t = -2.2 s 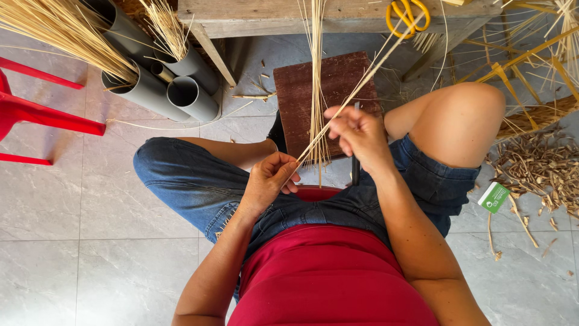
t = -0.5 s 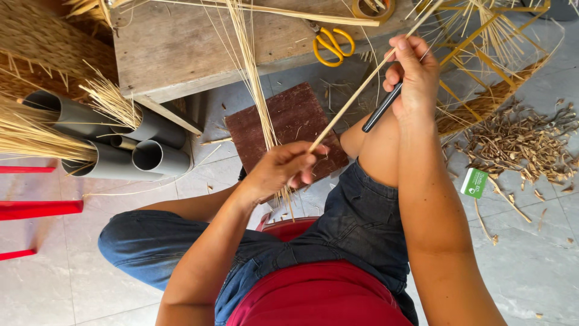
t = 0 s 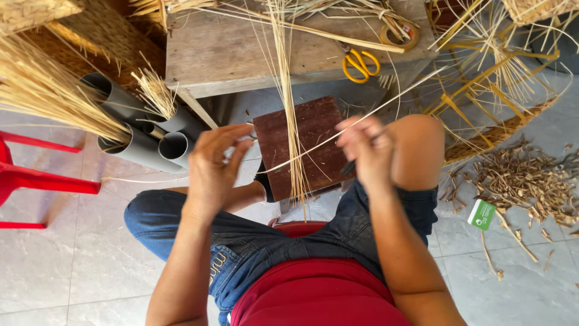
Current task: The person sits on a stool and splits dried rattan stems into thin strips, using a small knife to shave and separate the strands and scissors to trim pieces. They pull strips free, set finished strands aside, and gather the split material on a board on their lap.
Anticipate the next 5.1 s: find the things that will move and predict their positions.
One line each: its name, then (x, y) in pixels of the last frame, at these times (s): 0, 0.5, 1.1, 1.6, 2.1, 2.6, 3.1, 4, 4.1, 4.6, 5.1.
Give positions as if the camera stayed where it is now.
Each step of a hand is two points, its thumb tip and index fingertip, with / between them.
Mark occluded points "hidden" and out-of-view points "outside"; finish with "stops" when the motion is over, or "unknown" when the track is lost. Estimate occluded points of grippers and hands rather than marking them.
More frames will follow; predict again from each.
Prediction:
small black-handled knife: (360, 158) (329, 211) (334, 195) (324, 199) (323, 202) (322, 197) (318, 198) (262, 227) (265, 228) (297, 148) (298, 151)
thin pale rattan strip: (348, 129) (298, 151) (306, 169) (304, 172) (305, 175) (306, 174) (300, 174) (255, 174) (245, 165) (290, 177) (296, 132)
left hand: (248, 144)/(249, 130) (303, 161)/(301, 141) (309, 179)/(309, 156) (307, 181)/(304, 160) (303, 180)/(302, 162) (306, 182)/(300, 168) (299, 182)/(292, 171) (262, 245)/(262, 246) (257, 245)/(264, 253) (271, 298)/(248, 300) (258, 217)/(253, 179)
right hand: (351, 128)/(344, 128) (315, 182)/(300, 184) (347, 196)/(330, 152) (335, 196)/(320, 161) (334, 198)/(319, 162) (330, 192)/(318, 161) (327, 193)/(309, 163) (277, 232)/(261, 219) (273, 240)/(258, 214) (297, 153)/(285, 132) (293, 163)/(291, 136)

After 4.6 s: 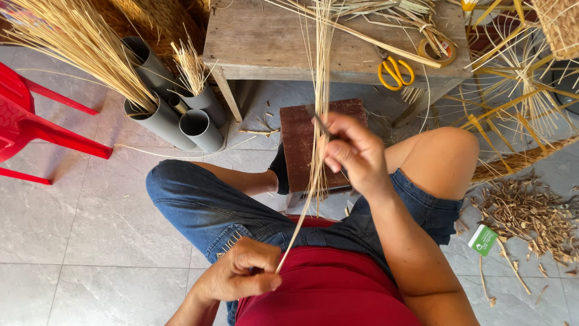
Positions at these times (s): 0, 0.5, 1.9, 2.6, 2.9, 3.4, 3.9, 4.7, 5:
small black-handled knife: (331, 139) (332, 143) (350, 149) (395, 125) (404, 121) (443, 105) (428, 92) (437, 71) (418, 66)
thin pale rattan strip: (318, 168) (334, 124) (349, 145) (329, 167) (324, 170) (257, 153) (290, 108) hidden hidden
long flat rattan strip: (355, 31) (355, 31) (355, 31) (355, 31) (355, 31) (355, 31) (355, 31) (355, 31) (336, 25)
left hand: (281, 282)/(257, 282) (284, 200)/(283, 164) (301, 201)/(311, 216) (258, 224)/(265, 237) (253, 226)/(259, 239) (248, 173)/(261, 171) (298, 88)/(302, 82) (311, 143)/(295, 124) (310, 158)/(296, 140)
right hand: (331, 145)/(322, 123) (325, 154)/(328, 127) (349, 158)/(350, 141) (394, 126)/(394, 113) (404, 118)/(404, 105) (450, 90)/(449, 80) (432, 79)/(426, 70) (426, 60)/(422, 54) (414, 75)/(413, 72)

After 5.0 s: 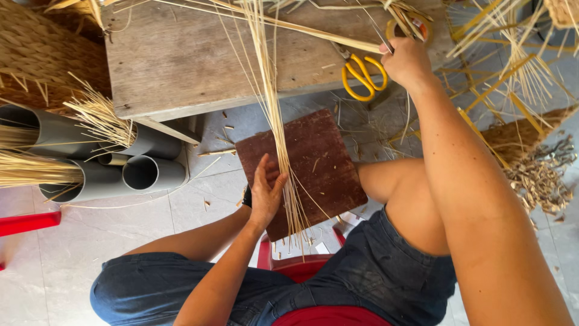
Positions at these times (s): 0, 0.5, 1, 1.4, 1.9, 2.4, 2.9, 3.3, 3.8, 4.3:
small black-handled knife: (386, 41) (376, 46) (386, 33) (384, 36) (371, 50) (382, 28) outside (503, 23) (322, 138) (480, 274)
bundle of thin rattan strands: (273, 113) (278, 120) (280, 116) (282, 115) (269, 116) (262, 115) (263, 105) (272, 106) (268, 142) (268, 142)
long flat rattan strip: (276, 22) (261, 17) (264, 8) (266, 15) (257, 19) (260, 12) outside outside (133, 295) (238, 283)
long flat rattan strip: (285, 25) (275, 23) (273, 16) (276, 22) (268, 27) (305, 45) stops
left hand: (286, 174)/(265, 155) (308, 182)/(287, 161) (313, 184)/(298, 165) (308, 178)/(307, 167) (293, 173)/(300, 170) (289, 172)/(297, 171) (291, 165)/(298, 166) (299, 155)/(284, 148) (283, 207)/(280, 187) (282, 220)/(300, 206)
right hand: (384, 53)/(381, 48) (376, 61)/(382, 47) (377, 47)/(385, 45) (374, 49)/(383, 29) (369, 58)/(371, 46) (379, 33)/(385, 34) outside outside (311, 140)/(318, 129) (467, 269)/(433, 212)

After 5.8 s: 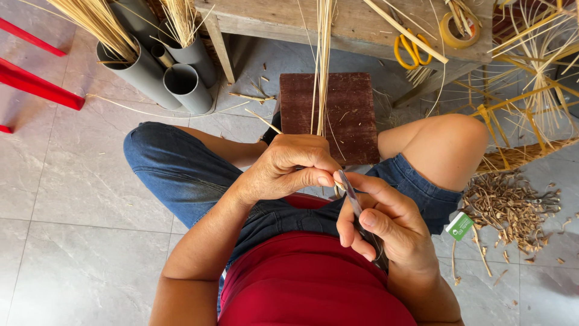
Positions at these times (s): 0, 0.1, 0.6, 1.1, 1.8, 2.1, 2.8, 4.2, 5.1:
small black-handled knife: (359, 215) (359, 215) (358, 218) (357, 221) (360, 222) (360, 221) (359, 152) (341, 197) (343, 194)
long flat rattan strip: (282, 135) (281, 134) (282, 136) (282, 138) (282, 144) (275, 151) (279, 135) (256, 156) (237, 150)
left hand: (332, 186)/(337, 177) (331, 188)/(337, 180) (332, 188)/(335, 183) (330, 194)/(335, 187) (334, 197)/(336, 190) (333, 197)/(333, 193) (343, 161)/(348, 156) (331, 186)/(331, 180) (297, 175)/(298, 171)
right hand: (369, 210)/(344, 175) (369, 212)/(344, 177) (366, 213)/(341, 180) (364, 216)/(339, 184) (367, 218)/(345, 192) (367, 213)/(345, 194) (369, 160)/(360, 145) (344, 189)/(336, 181) (355, 198)/(343, 186)

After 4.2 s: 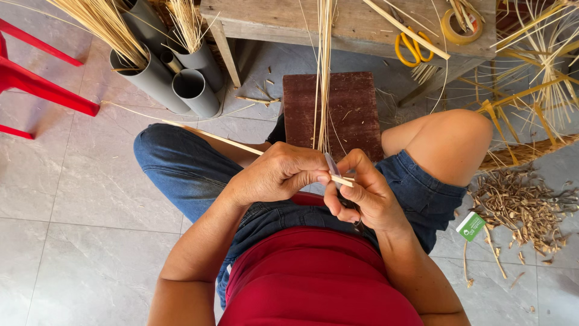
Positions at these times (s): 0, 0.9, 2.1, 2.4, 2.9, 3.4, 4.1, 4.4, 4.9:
small black-handled knife: (343, 192) (344, 188) (345, 179) (339, 158) (348, 161) (384, 126) (383, 117) (417, 93) (450, 74)
long flat rattan strip: (258, 153) (239, 146) (402, 108) (384, 89) (392, 93) (386, 116) (360, 126) (349, 142) (338, 144)
left hand: (332, 180)/(332, 175) (299, 170)/(299, 167) (296, 207)/(301, 198) (326, 174)/(334, 184) (334, 172)/(333, 192) (295, 212)/(289, 229) (339, 152)/(346, 159) (306, 182)/(304, 193) (266, 202)/(263, 213)
right hand: (345, 184)/(337, 177) (356, 192)/(343, 180) (351, 194)/(367, 183) (342, 168)/(356, 155) (342, 167)/(359, 156) (386, 127)/(402, 118) (372, 119)/(394, 107) (413, 96)/(433, 83) (467, 62)/(484, 46)

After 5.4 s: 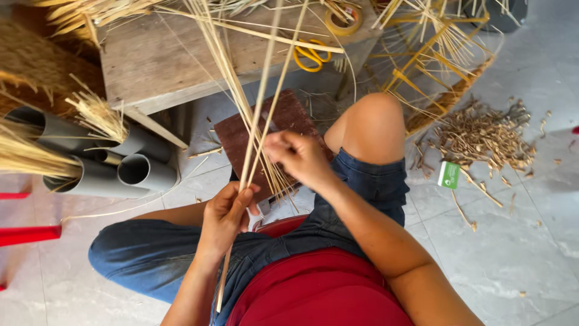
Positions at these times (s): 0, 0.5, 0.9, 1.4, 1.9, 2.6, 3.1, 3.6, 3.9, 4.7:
small black-handled knife: (276, 134) (353, 111) (372, 100) (357, 110) (332, 109) (327, 176) (319, 216) (313, 218) (313, 221) (310, 225)
long flat rattan strip: (268, 125) (331, 133) (350, 119) (338, 122) (323, 150) (250, 182) (268, 180) (272, 194) (221, 179) (227, 197)
split half of rattan strip: (252, 140) (219, 135) (240, 94) (269, 86) stops
left hand: (247, 192)/(257, 192) (223, 154)/(229, 143) (244, 97)/(241, 85) (270, 99)/(260, 82) (339, 255)/(362, 243) (270, 180)/(276, 160) (277, 187)/(272, 175) (271, 201)/(271, 192) (274, 206)/(274, 197) (279, 204)/(272, 194)
right hand: (272, 147)/(267, 146) (345, 94)/(335, 91) (366, 78)/(360, 75) (347, 92)/(341, 91) (321, 91)/(312, 91) (330, 173)/(308, 135) (318, 208)/(289, 171) (314, 213)/(289, 185) stops

